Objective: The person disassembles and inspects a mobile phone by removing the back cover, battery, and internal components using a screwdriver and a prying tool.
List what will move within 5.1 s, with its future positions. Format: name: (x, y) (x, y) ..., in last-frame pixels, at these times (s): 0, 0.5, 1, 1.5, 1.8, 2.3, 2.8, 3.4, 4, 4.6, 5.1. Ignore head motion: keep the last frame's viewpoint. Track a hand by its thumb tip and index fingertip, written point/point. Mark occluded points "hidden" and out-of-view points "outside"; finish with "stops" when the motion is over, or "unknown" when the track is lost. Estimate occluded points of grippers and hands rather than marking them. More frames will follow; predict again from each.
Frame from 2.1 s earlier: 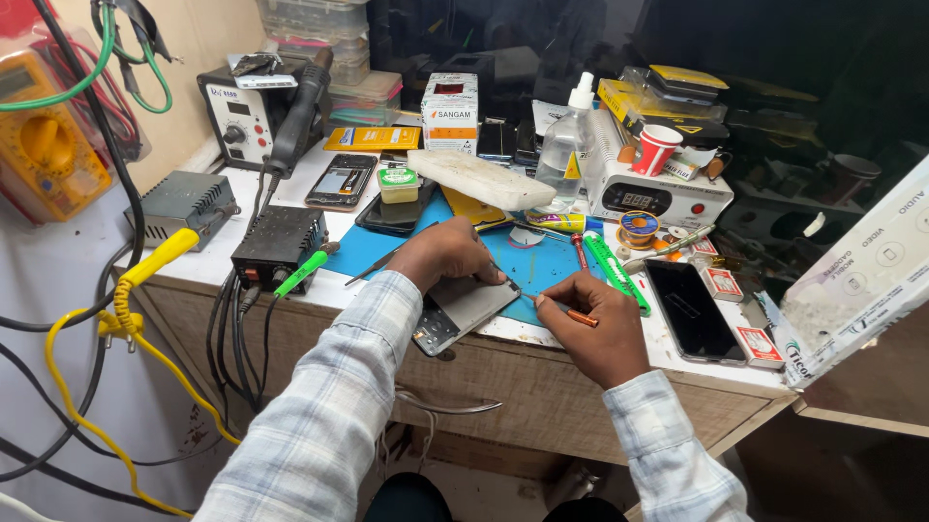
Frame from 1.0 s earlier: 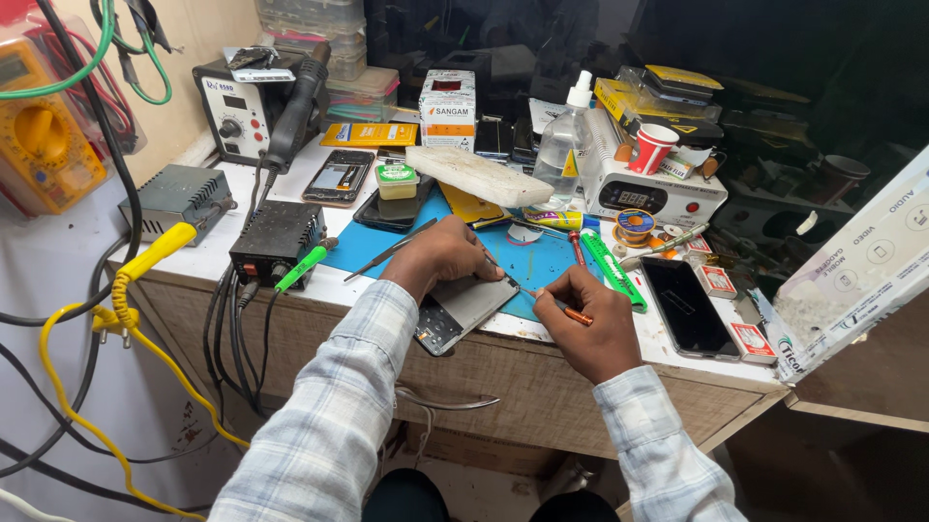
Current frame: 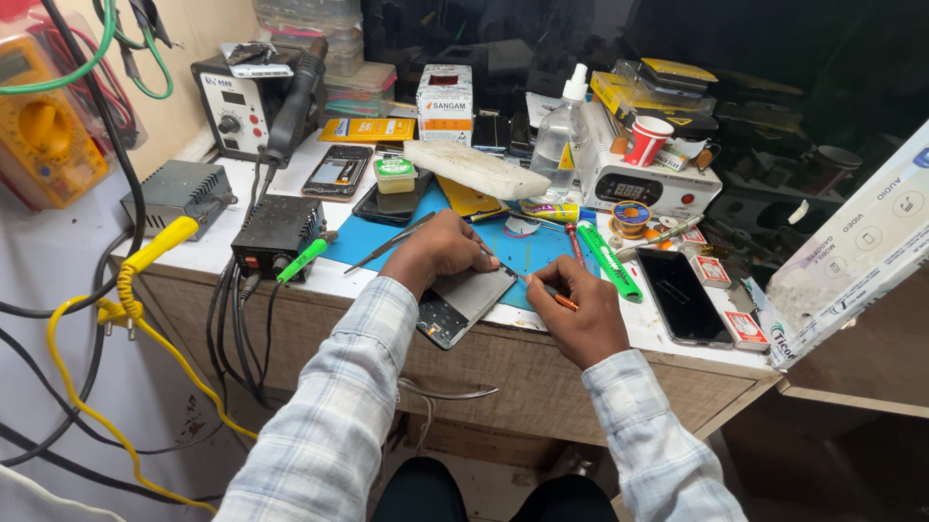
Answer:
opened grey phone body: (462, 303) (463, 302) (462, 303) (456, 304) (456, 302) (454, 302) (457, 302) (433, 291) (457, 285) (469, 272) (463, 273)
thin orange-handled tool: (556, 296) (554, 294) (559, 296) (563, 302) (559, 298) (547, 294) (553, 293) (575, 291) (605, 288) (568, 265) (567, 287)
left hand: (497, 267)/(483, 256) (496, 264)/(479, 254) (497, 267)/(482, 258) (494, 271)/(477, 257) (495, 266)/(484, 258) (494, 266)/(484, 258) (494, 267)/(482, 259) (474, 255)/(462, 251) (498, 258)/(477, 240) (514, 288)/(479, 228) (508, 294)/(485, 241)
right hand: (529, 283)/(540, 287) (529, 279)/(540, 287) (529, 285)/(536, 278) (538, 290)/(544, 285) (534, 284)/(541, 285) (523, 282)/(527, 277) (526, 279)/(531, 279) (602, 400)/(594, 383) (568, 288)/(572, 267) (538, 256)/(540, 249) (547, 274)/(553, 273)

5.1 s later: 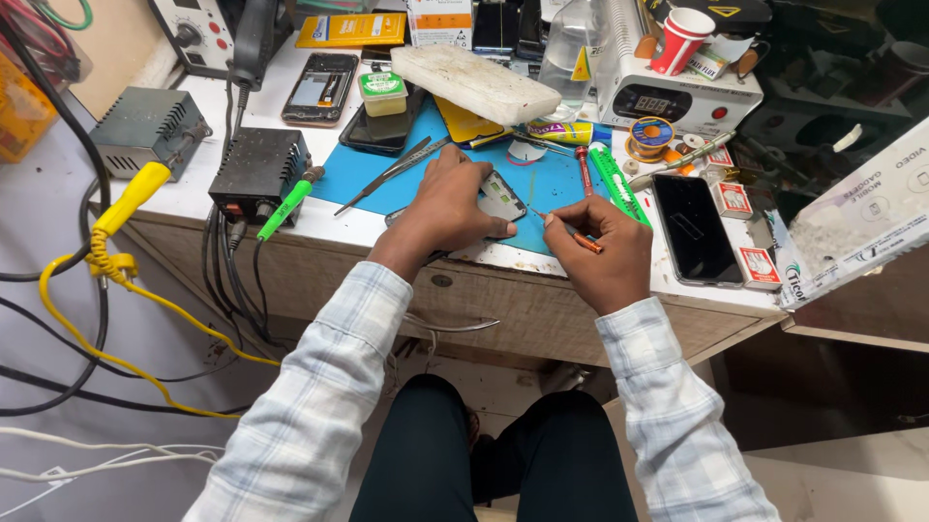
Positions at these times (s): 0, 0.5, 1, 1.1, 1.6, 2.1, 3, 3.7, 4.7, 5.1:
thin orange-handled tool: (573, 233) (568, 236) (563, 236) (560, 231) (564, 230) (565, 235) (557, 230) (558, 228) (593, 207) (609, 198)
right hand: (552, 220)/(559, 217) (545, 220)/(553, 218) (539, 218)/(547, 219) (540, 216)/(549, 216) (540, 213)/(550, 217) (543, 215)/(552, 219) (534, 211)/(545, 215) (539, 210)/(549, 217) (530, 196)/(545, 191) (583, 164)/(587, 154)

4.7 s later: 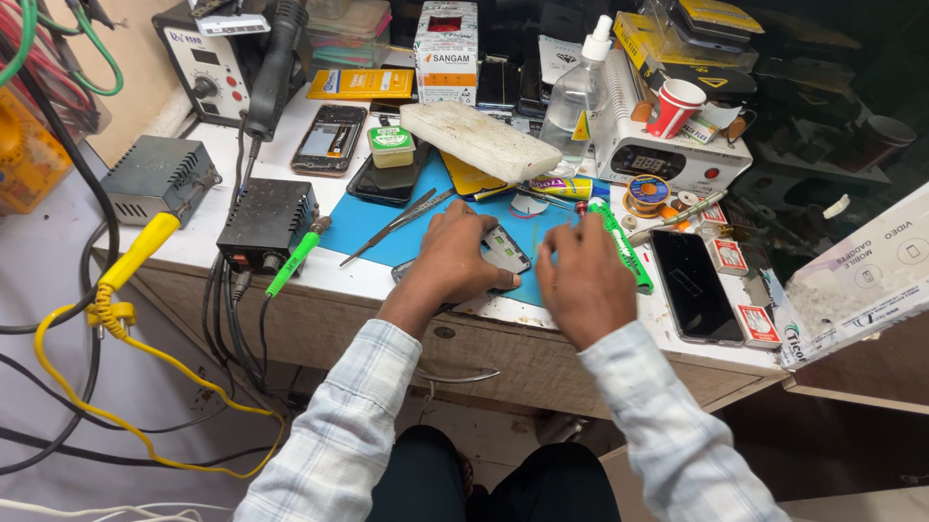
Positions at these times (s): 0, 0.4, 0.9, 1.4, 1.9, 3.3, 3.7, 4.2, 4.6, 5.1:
thin orange-handled tool: (599, 268) (615, 261) (574, 288) (572, 289) (559, 287) (554, 277) (552, 275) (564, 281) (704, 284) (718, 287)
right hand: (536, 254)/(551, 250) (589, 228)/(592, 218) (550, 275)/(556, 265) (548, 276)/(555, 272) (539, 279)/(541, 264) (530, 270)/(535, 256) (529, 268)/(534, 255) (535, 274)/(539, 260) (678, 243)/(668, 252) (662, 286)/(718, 277)

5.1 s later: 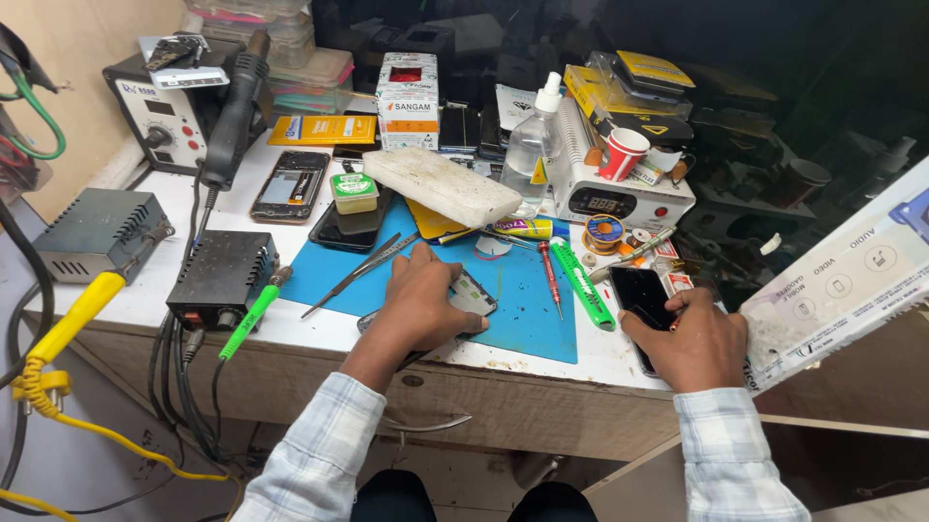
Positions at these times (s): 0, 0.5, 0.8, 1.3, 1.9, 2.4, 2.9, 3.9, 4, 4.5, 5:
thin orange-handled tool: (675, 322) (559, 384) (521, 314) (524, 321) (530, 329) (524, 330) (524, 334) (512, 321) (507, 313) (505, 314) (503, 300)
right hand: (624, 322)/(675, 312) (540, 341)/(521, 326) (494, 297)/(493, 287) (499, 306)/(505, 296) (504, 313)/(510, 309) (501, 317)/(510, 312) (503, 323)/(512, 317) (492, 309)/(503, 305) (485, 302)/(497, 299) (482, 301)/(497, 300) (482, 293)/(494, 291)

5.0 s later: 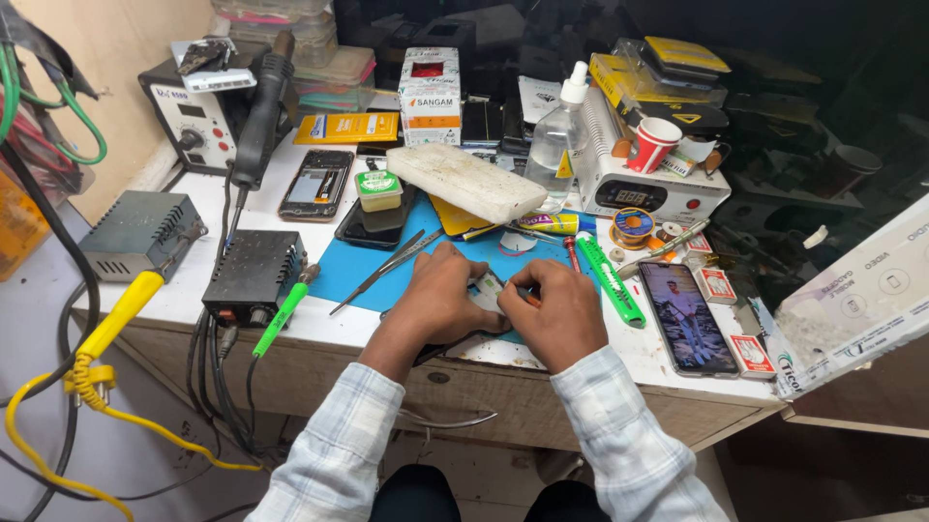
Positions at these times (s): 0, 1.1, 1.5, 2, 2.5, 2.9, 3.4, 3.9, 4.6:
thin orange-handled tool: (528, 296) (529, 304) (531, 309) (558, 321) (555, 331) (557, 333) (534, 310) (537, 318) (537, 321)
right hand: (507, 289)/(519, 288) (506, 291)/(518, 289) (510, 299)/(520, 296) (529, 302)/(538, 286) (528, 317)/(533, 309) (531, 318)/(536, 312) (512, 301)/(520, 296) stops

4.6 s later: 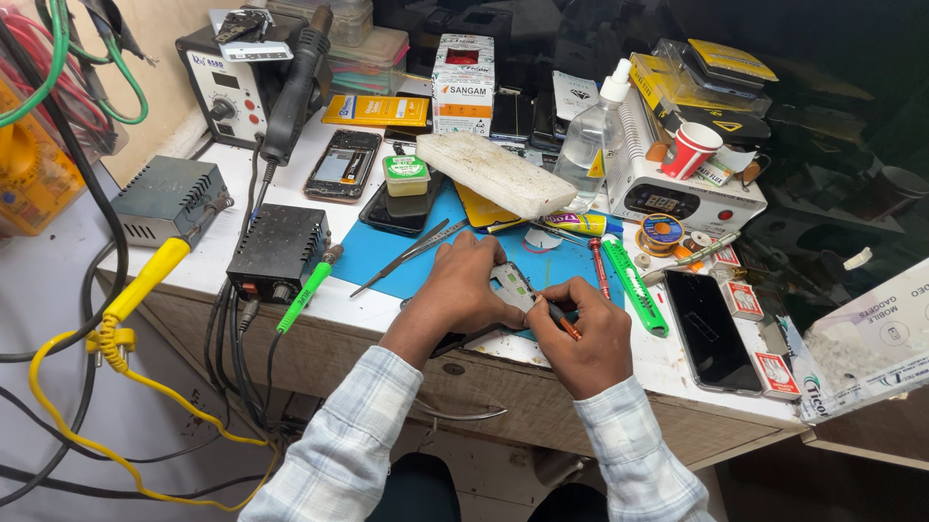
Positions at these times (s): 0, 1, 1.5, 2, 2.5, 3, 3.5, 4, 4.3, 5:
thin orange-handled tool: (562, 320) (564, 326) (566, 328) (559, 317) (555, 322) (558, 318) (551, 304) (550, 302) (546, 296) (550, 286)
right hand: (539, 301)/(548, 299) (541, 304)/(551, 304) (542, 303)/(552, 304) (536, 298)/(545, 296) (533, 301)/(543, 297) (536, 300)/(545, 299) (528, 288)/(537, 287) (528, 286)/(539, 287) (524, 283)/(535, 284) (521, 277)/(525, 273)

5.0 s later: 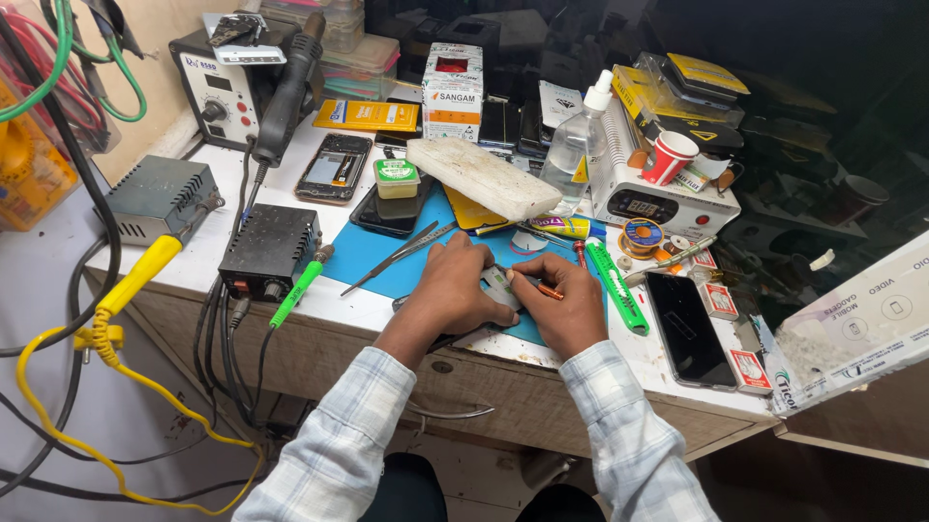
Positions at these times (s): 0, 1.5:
left hand: (510, 325)/(486, 268) (514, 327)/(480, 240)

